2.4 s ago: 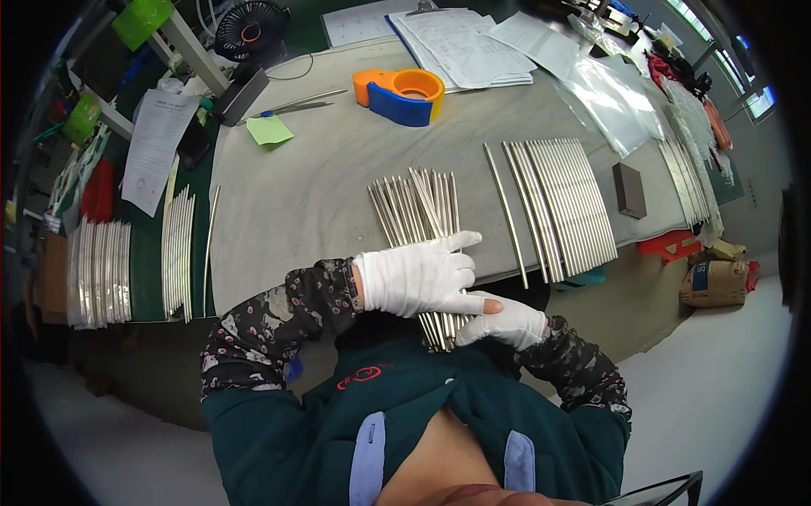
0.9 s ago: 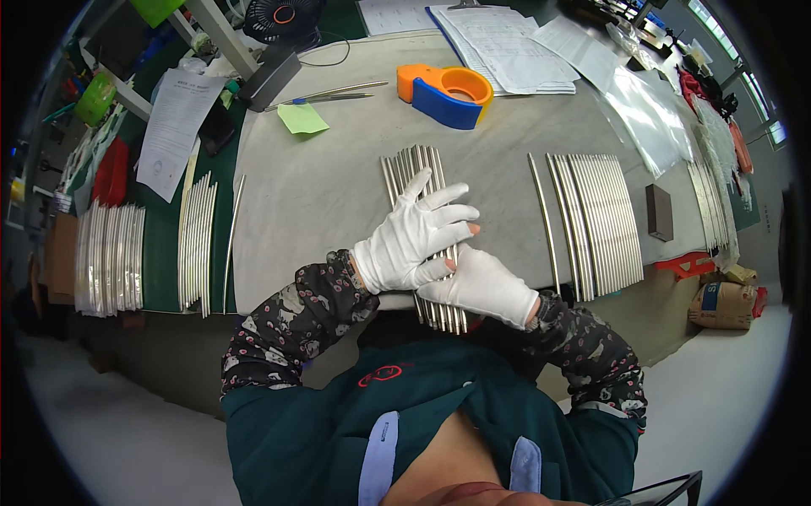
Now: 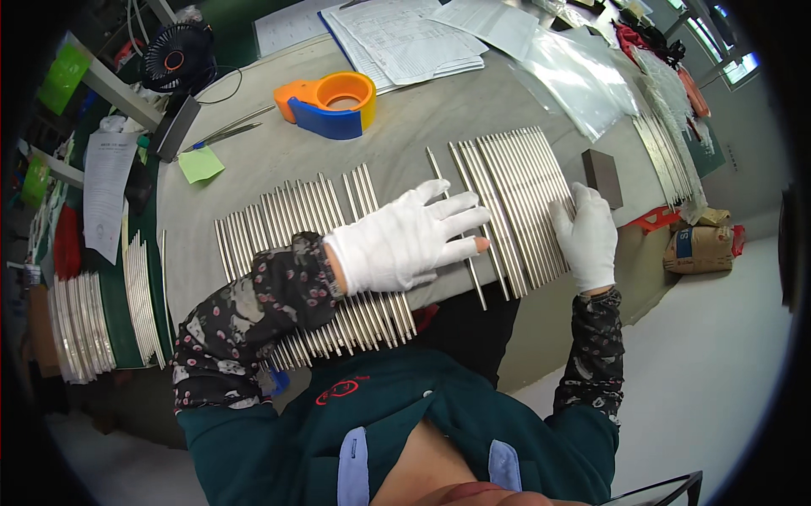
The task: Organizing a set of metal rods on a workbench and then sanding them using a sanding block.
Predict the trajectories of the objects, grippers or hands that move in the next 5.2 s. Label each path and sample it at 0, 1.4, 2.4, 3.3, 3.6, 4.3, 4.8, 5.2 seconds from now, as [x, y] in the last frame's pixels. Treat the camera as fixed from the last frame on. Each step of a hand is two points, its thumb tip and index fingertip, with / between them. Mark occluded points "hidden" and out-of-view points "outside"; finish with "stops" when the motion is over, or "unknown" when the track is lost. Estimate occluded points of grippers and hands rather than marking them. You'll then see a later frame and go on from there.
bunch of silver metal rods: [517, 205] [605, 213] [424, 233] [466, 229] [458, 239] [462, 241] [480, 235] [480, 235]
left hand: [431, 275]/[480, 242] [573, 243]/[589, 206] [438, 283]/[456, 229] [436, 249]/[467, 177] [453, 173]/[461, 129] [453, 178]/[470, 137] [482, 206]/[492, 159] unknown
right hand: [556, 206]/[573, 190] [594, 248]/[576, 215] [473, 268]/[484, 243] [505, 220]/[502, 201] [527, 314]/[518, 311] [474, 345]/[458, 331] [497, 331]/[485, 317] [525, 328]/[519, 318]

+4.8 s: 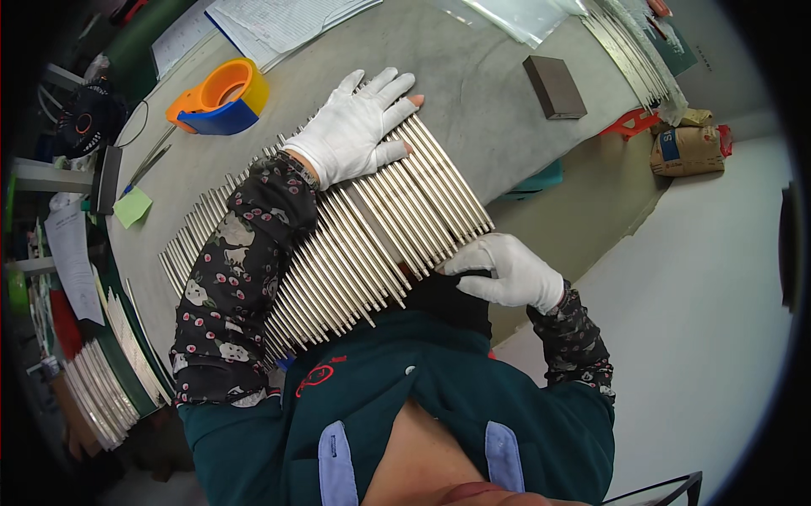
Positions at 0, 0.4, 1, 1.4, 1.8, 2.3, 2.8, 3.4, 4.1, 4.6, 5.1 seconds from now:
dark brown sanding block: [554, 87] [554, 87] [549, 81] [542, 145] [497, 187] [521, 224] [496, 168] [524, 243] [529, 265] [498, 211] [480, 170]
right hand: [463, 286]/[446, 272] [494, 277]/[485, 266] [532, 99]/[566, 72] [531, 173]/[550, 129] [493, 229]/[498, 182] [514, 256]/[515, 214] [497, 216]/[500, 171] [511, 277]/[522, 232] [521, 294]/[525, 254] [500, 245]/[498, 200] [484, 213]/[482, 169]

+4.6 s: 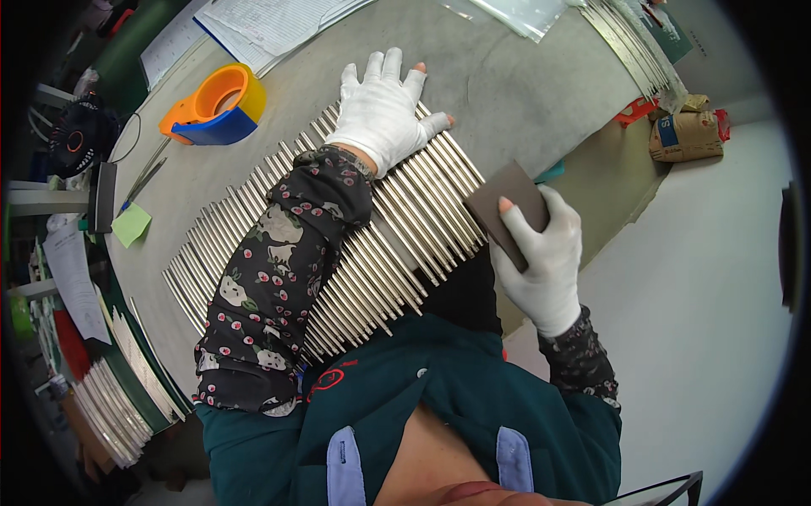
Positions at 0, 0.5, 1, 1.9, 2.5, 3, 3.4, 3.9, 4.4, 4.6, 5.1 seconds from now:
dark brown sanding block: [508, 211] [488, 170] [530, 271] [485, 264] [472, 252] [484, 271] [471, 267] [486, 259] [445, 237] [406, 185] [477, 259]
bunch of silver metal rods: [432, 192] [430, 191] [434, 187] [425, 165] stops
left hand: [448, 119]/[417, 64] [451, 118]/[418, 62] [426, 122]/[413, 59] unknown
right hand: [510, 245]/[508, 201] [493, 213]/[491, 169] [525, 304]/[531, 266] [477, 298]/[478, 255] [472, 286]/[468, 246] [480, 301]/[480, 262] [462, 292]/[456, 250] [478, 296]/[480, 255] [434, 262]/[427, 216] [413, 231]/[404, 182] [477, 291]/[475, 244]

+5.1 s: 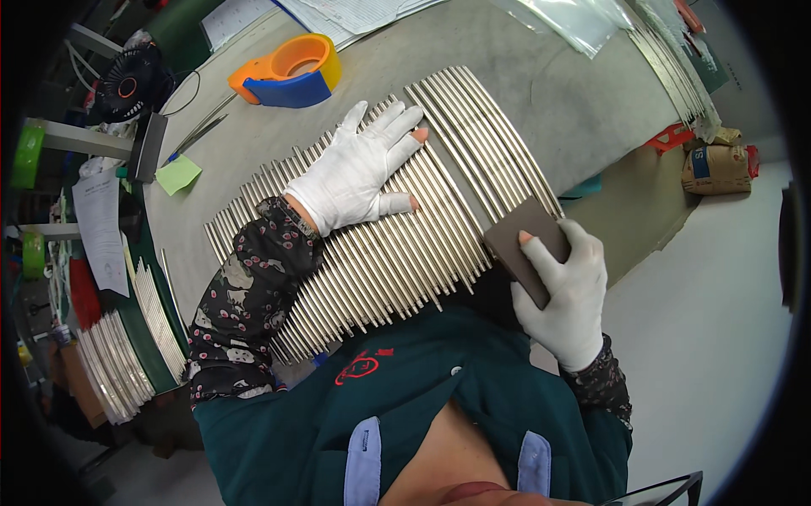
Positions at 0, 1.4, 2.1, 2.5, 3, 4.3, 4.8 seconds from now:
dark brown sanding block: [527, 247] [519, 222] [538, 262] [529, 257] [540, 260] [580, 264] [573, 245]
left hand: [417, 209]/[425, 127] [445, 216]/[455, 132] [442, 219]/[451, 132] unknown
right hand: [523, 279]/[528, 230] [511, 260]/[522, 211] [527, 293]/[539, 248] [514, 282]/[522, 233] [528, 294]/[541, 250] [566, 292]/[590, 250] [561, 277]/[581, 237]

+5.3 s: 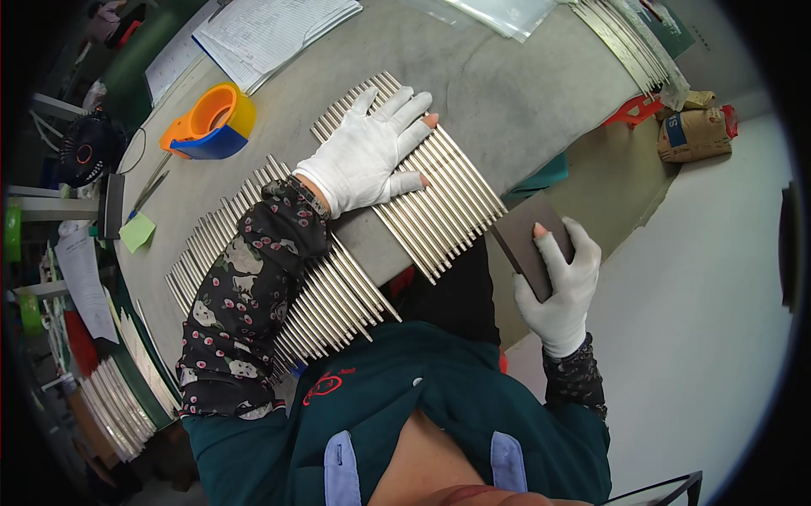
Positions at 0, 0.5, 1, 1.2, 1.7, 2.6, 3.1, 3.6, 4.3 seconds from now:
dark brown sanding block: [533, 240] [516, 216] [477, 177] [514, 232] [539, 260] [478, 194] [532, 268] [513, 264] [474, 192]
right hand: [523, 271]/[540, 228] [510, 251]/[516, 203] [480, 221]/[484, 171] [504, 256]/[510, 209] [530, 287]/[544, 244] [483, 235]/[487, 188] [524, 296]/[534, 255] [506, 295]/[517, 255] [478, 234]/[480, 184]

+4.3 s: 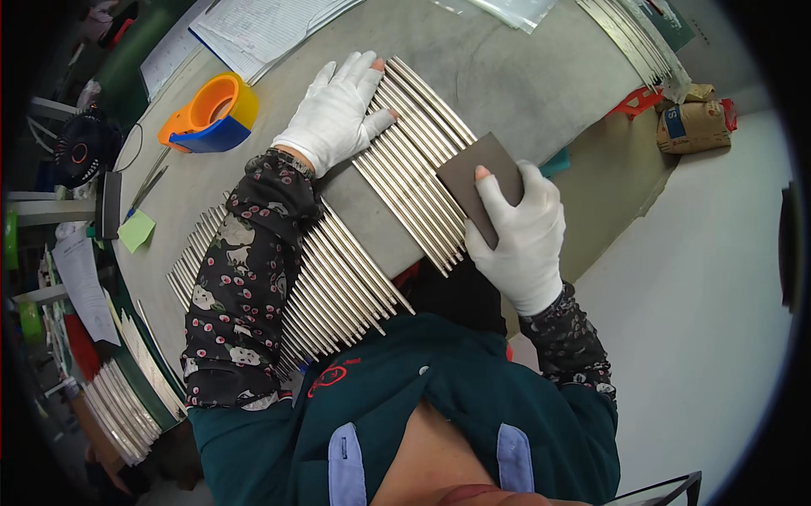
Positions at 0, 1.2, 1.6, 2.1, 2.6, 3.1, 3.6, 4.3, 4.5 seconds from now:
dark brown sanding block: [482, 183] [505, 170] [532, 263] [498, 276] [483, 304] [466, 291] [474, 273] [424, 218] [461, 261]
bunch of silver metal rods: [285, 269] [285, 269] [285, 269] [277, 291] [252, 298] stops
left hand: [395, 114]/[380, 63] [410, 153]/[411, 97] [428, 128]/[425, 77] [313, 244]/[315, 165] [360, 213]/[359, 140] [322, 160]/[313, 109] [340, 197]/[337, 130] [344, 205]/[337, 130] [349, 202]/[343, 130]
right hand: [486, 226]/[488, 176] [507, 209]/[514, 162] [526, 294]/[536, 251] [494, 308]/[502, 265] [486, 336]/[485, 296] [468, 324]/[470, 282] [471, 305]/[476, 264] [432, 261]/[425, 211] [455, 287]/[451, 243]

